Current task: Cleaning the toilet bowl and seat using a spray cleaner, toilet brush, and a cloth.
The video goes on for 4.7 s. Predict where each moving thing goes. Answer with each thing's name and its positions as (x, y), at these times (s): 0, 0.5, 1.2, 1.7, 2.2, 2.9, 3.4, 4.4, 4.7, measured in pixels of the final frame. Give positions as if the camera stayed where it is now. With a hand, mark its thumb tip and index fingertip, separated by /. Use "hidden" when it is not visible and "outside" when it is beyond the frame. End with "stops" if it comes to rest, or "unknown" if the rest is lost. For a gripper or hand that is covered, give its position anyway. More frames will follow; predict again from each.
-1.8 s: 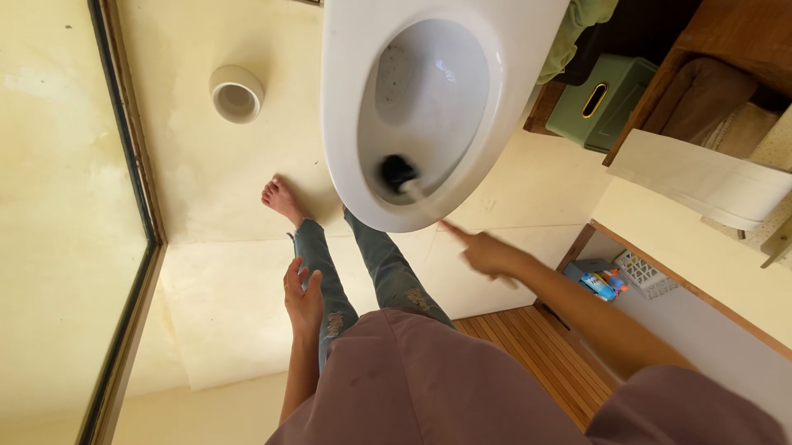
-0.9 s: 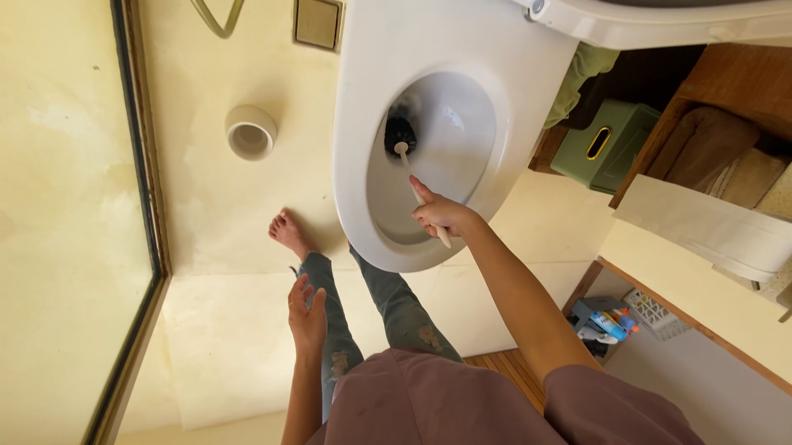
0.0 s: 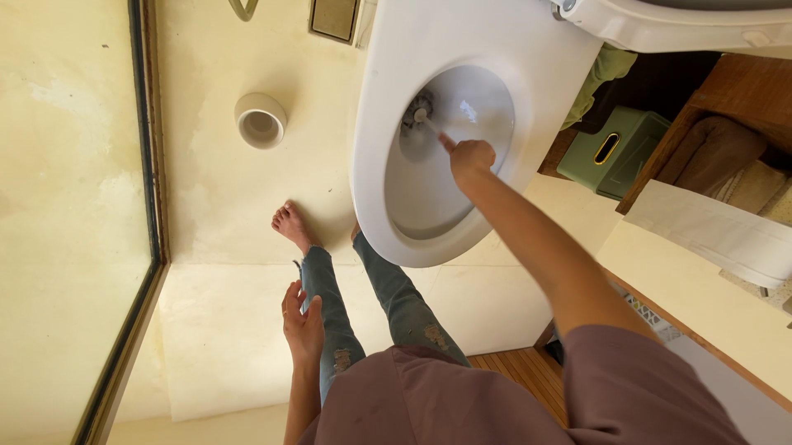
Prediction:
toilet brush with black bristles: (431, 126) (425, 134) (419, 127) (445, 141) (430, 155) (427, 170) (446, 143) (452, 138) (491, 143)
left hand: (317, 299)/(299, 282) (344, 273)/(328, 256) (343, 268)/(328, 252) (343, 281)/(330, 266) (339, 292)/(326, 275) (338, 290)/(325, 273) (334, 292)/(321, 275) (324, 284)/(309, 269) (325, 285)/(311, 270)
right hand: (483, 169)/(450, 132) (480, 123)/(476, 119) (455, 137)/(452, 137) (479, 147)/(481, 150) (452, 184)/(444, 184) (447, 206)/(447, 189) (478, 188)/(481, 166) (470, 161)/(464, 176) (497, 182)/(487, 194)

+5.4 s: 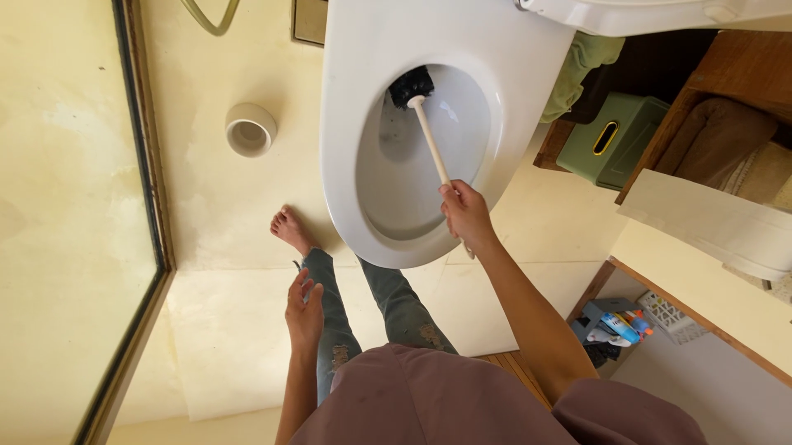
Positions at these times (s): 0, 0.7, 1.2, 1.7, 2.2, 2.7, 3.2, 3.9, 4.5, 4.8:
toilet brush with black bristles: (432, 146) (479, 159) (461, 224) (415, 132) (412, 169) (403, 132) (412, 183) (420, 138) (414, 182) (448, 188)
left hand: (320, 287)/(307, 272) (319, 291)/(307, 275) (314, 290)/(303, 275) (316, 293)/(304, 277) (318, 288)/(307, 273) (323, 285)/(312, 271) (325, 283)/(315, 269) (324, 271)/(314, 260) (255, 187)/(241, 183) (234, 153)/(233, 154)
right hand: (461, 191)/(454, 201) (479, 212)/(472, 218) (472, 235)/(461, 244) (429, 152)/(428, 143) (431, 188)/(425, 174) (421, 183)/(417, 151) (424, 205)/(423, 184) (430, 168)/(424, 152) (434, 224)/(434, 193) (463, 201)/(462, 168)

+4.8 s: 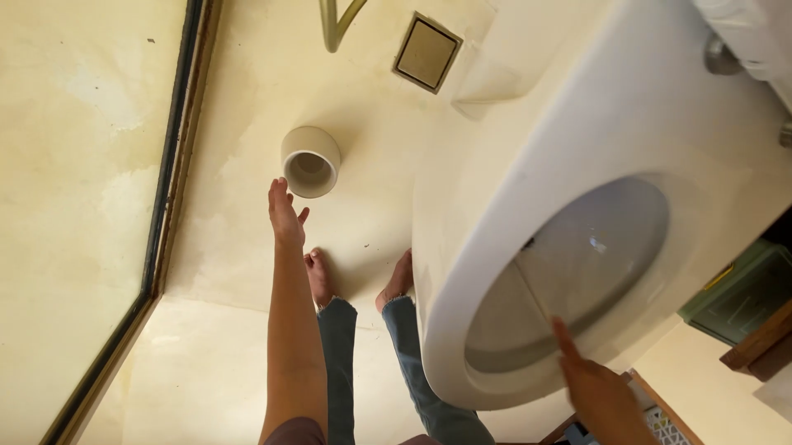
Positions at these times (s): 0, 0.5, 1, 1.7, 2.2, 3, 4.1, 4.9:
toilet brush with black bristles: (540, 303) (567, 293) (533, 282) (520, 315) (482, 325) (467, 301) (500, 259) (563, 241)
round white brush holder: (311, 162) (343, 155) (354, 162) (456, 305) (503, 286) (298, 182) (297, 116) (297, 116)
left hand: (283, 182)/(277, 179) (357, 174)/(305, 145) (365, 200)/(339, 160) (441, 332)/(486, 274) (476, 308)/(519, 241) (318, 203)/(256, 184) (339, 254)/(300, 206) unknown
right hand: (558, 327)/(563, 284) (621, 322)/(625, 281) (573, 348)/(571, 301) (531, 378)/(539, 335) (501, 382)/(503, 336) (473, 358)/(488, 316) (522, 323)/(525, 275) (562, 290)/(556, 249)

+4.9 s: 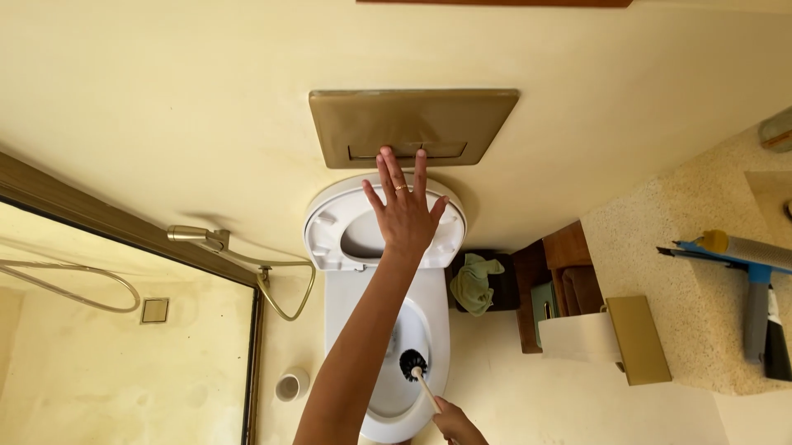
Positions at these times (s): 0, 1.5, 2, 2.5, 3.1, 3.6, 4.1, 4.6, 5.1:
toilet brush with black bristles: (426, 388) (419, 378) (426, 400) (370, 358) (416, 413) (384, 358) (390, 415) (395, 427) (296, 438)
left hand: (443, 197)/(420, 148) (373, 367)/(354, 324) outside outside outside outside outside outside outside
right hand: (436, 414)/(432, 394) (431, 409)/(429, 394) (433, 442)/(435, 423) (378, 385)/(377, 373) outside/(433, 444) (397, 410)/(396, 385) outside/(405, 438) outside/(413, 442) outside

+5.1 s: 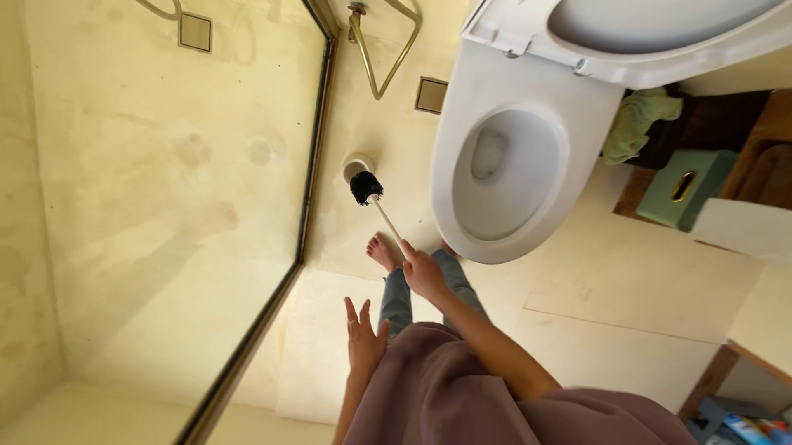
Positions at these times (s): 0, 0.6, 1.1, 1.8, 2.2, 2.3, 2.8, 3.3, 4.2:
toilet brush with black bristles: (385, 216) (361, 184) (362, 175) (359, 169) stops
light green cloth: (636, 124) (636, 124) (636, 124) (636, 124) (641, 84) (651, 92) (573, 74) (512, 65) (534, 231)
left hand: (387, 323)/(367, 300) (356, 331)/(338, 310) (368, 328)/(352, 304) (426, 291)/(413, 270) (434, 279)/(425, 261) (437, 279)/(430, 261) (425, 290)/(417, 273) (412, 302)/(402, 284) (434, 303)/(425, 286)
right hand: (406, 257)/(403, 232) (365, 208)/(363, 203) (351, 206)/(353, 187) (590, 164)/(600, 155) (608, 115)/(635, 97) (611, 118)/(624, 108) (520, 61)/(559, 60) (485, 83)/(502, 52) (520, 227)/(546, 239)

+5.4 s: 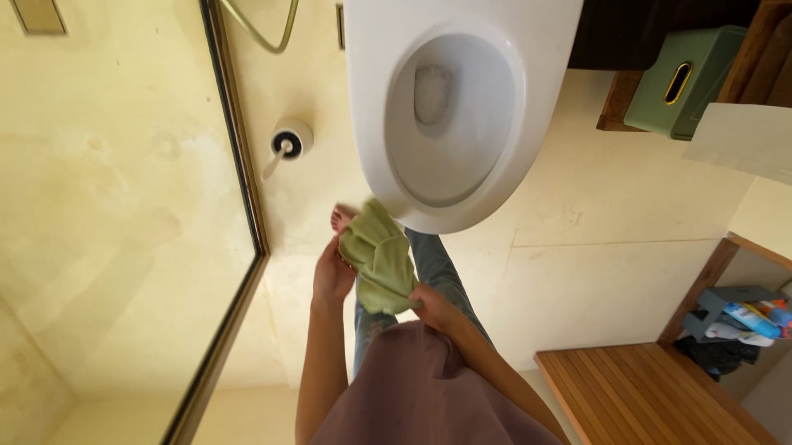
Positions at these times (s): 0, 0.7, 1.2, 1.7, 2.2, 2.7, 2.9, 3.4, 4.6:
light green cloth: (377, 256) (420, 272) (403, 201) (352, 40) outside outside outside outside (525, 161)
left hand: (328, 241)/(348, 229) (432, 304)/(427, 272) (382, 235)/(364, 218) (356, 240)/(344, 229) (354, 246)/(345, 236) (375, 255)/(366, 244) (377, 256)/(367, 245) (388, 255)/(380, 245) (403, 243)/(397, 231)
right hand: (409, 289)/(388, 278) (457, 274)/(437, 272) (396, 223)/(434, 192) (333, 59)/(407, 40) outside (476, 2)/outside outside (555, 21)/outside (512, 148)/(546, 130)

